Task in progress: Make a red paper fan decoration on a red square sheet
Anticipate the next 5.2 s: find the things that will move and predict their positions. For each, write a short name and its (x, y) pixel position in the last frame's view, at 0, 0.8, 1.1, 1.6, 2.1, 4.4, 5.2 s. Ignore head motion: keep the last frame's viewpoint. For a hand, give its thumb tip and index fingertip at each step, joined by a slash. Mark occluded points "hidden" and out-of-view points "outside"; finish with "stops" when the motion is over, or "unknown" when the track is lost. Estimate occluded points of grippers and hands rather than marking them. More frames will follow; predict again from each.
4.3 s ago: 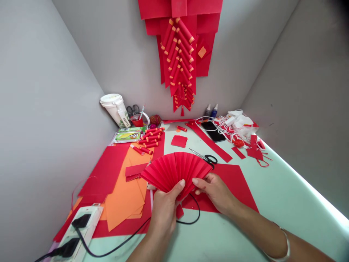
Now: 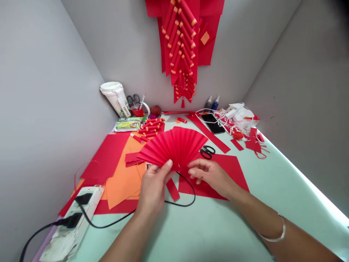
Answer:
red pleated paper fan: (174, 147) (161, 144) (161, 145) (160, 146) (158, 145) (160, 145) (153, 145)
large red paper sheet: (215, 175) (215, 175) (211, 176) (212, 178) (247, 169) (270, 166) (168, 151)
left hand: (173, 160)/(172, 159) (160, 156)/(159, 156) (159, 157)/(160, 156) (159, 157)/(157, 156) (155, 156)/(154, 155) (153, 156)/(154, 153) (142, 151)/(144, 148)
right hand: (190, 171)/(189, 171) (200, 198)/(190, 189) (212, 168)/(213, 160) (218, 166)/(225, 159) (268, 164)/(263, 158) (281, 155)/(266, 145) (209, 148)/(206, 145)

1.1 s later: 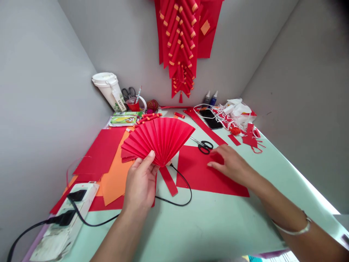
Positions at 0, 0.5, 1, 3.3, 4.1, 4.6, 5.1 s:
red pleated paper fan: (159, 139) (158, 140) (155, 139) (158, 140) (151, 139) (196, 177) (190, 167)
large red paper sheet: (210, 171) (211, 173) (247, 163) (269, 161) (167, 144) hidden (210, 167)
black-handled scissors: (202, 146) (202, 146) (202, 146) (202, 146) (203, 146) (201, 132) (186, 122)
left hand: (157, 152)/(158, 151) (157, 151)/(155, 150) (152, 150)/(152, 149) (151, 151)/(151, 148) (140, 146)/(142, 142) (174, 164)/(179, 157) (170, 159)/(174, 154)
right hand: (210, 163)/(211, 155) (216, 162)/(222, 154) (267, 157)/(261, 152) (279, 149)/(264, 140) (207, 144)/(204, 140) (197, 135)/(198, 133) (196, 125)/(194, 123)

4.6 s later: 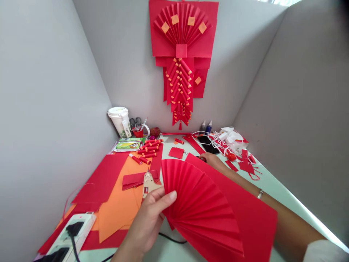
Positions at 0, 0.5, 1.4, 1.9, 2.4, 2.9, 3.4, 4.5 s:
red pleated paper fan: (197, 205) (190, 193) (181, 176) (168, 168) (177, 169) (184, 170) (205, 187) hidden
large red paper sheet: (226, 211) (211, 200) (210, 180) (213, 181) (208, 189) (211, 190) (229, 165) (215, 223)
black-handled scissors: (201, 158) (187, 149) (190, 148) stops
left hand: (177, 192)/(181, 185) (173, 187)/(177, 181) (170, 180)/(171, 176) (160, 175)/(161, 173) (166, 178)/(165, 178) (173, 180)/(172, 178) (185, 188)/(189, 188) (173, 183)/(191, 189)
right hand: (198, 161)/(199, 159) (196, 151)/(194, 149) (230, 175)/(229, 176) (233, 172)/(231, 173) (225, 176)/(224, 177) (227, 172)/(223, 170) (249, 160)/(249, 155) (214, 166)/(208, 164)

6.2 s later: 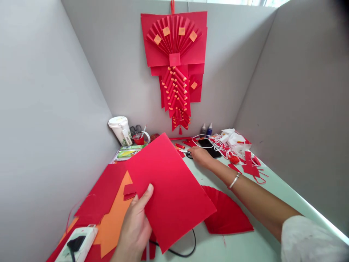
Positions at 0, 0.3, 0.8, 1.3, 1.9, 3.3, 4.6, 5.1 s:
large red paper sheet: (168, 188) (165, 187) (151, 180) (151, 178) (152, 178) (166, 186) (173, 189) (173, 189)
black-handled scissors: (188, 154) (188, 154) (209, 173) (214, 199) (214, 200) (214, 197) (220, 195) (223, 203)
left hand: (155, 187)/(148, 180) (152, 186)/(149, 179) (140, 183)/(137, 173) (140, 182)/(139, 173) (142, 183)/(140, 173) (156, 187)/(153, 180) (165, 190)/(160, 181) (166, 189)/(162, 181)
right hand: (188, 155)/(188, 153) (187, 156)/(188, 153) (212, 177)/(203, 167) (221, 210)/(207, 192) (222, 211)/(207, 193) (221, 205)/(207, 190) (225, 205)/(207, 190) (223, 208)/(209, 191)

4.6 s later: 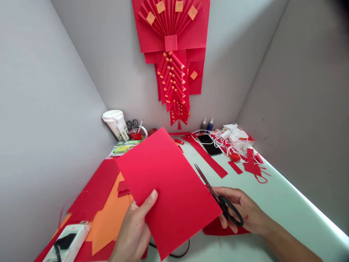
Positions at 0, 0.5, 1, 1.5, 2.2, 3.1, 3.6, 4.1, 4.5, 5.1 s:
black-handled scissors: (217, 196) (220, 205) (218, 203) (219, 202) (220, 204) (220, 202) stops
left hand: (158, 190)/(154, 180) (159, 190)/(156, 180) (158, 190)/(155, 178) (159, 191)/(155, 180) (159, 191)/(155, 179) (161, 191)/(156, 181) (161, 192)/(156, 181) (162, 193)/(155, 181) stops

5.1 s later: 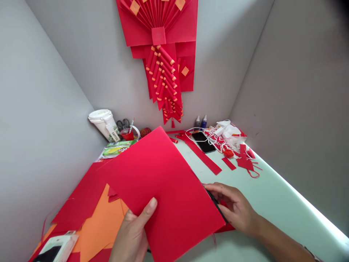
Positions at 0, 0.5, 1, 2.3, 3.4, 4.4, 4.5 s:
large red paper sheet: (162, 194) (163, 194) (165, 195) (169, 197) (174, 198) (177, 200) (175, 197)
black-handled scissors: (215, 201) (214, 199) (214, 199) (214, 199) (213, 195) (214, 196) (210, 189)
left hand: (156, 197)/(149, 185) (157, 198)/(151, 185) (158, 197)/(155, 188) (161, 199)/(154, 186) (164, 201)/(156, 188) stops
right hand: (214, 204)/(203, 188) (213, 202)/(202, 188) (214, 204)/(202, 188) (211, 200)/(200, 187) (212, 199)/(204, 185) (211, 195)/(202, 183) (212, 194)/(204, 182)

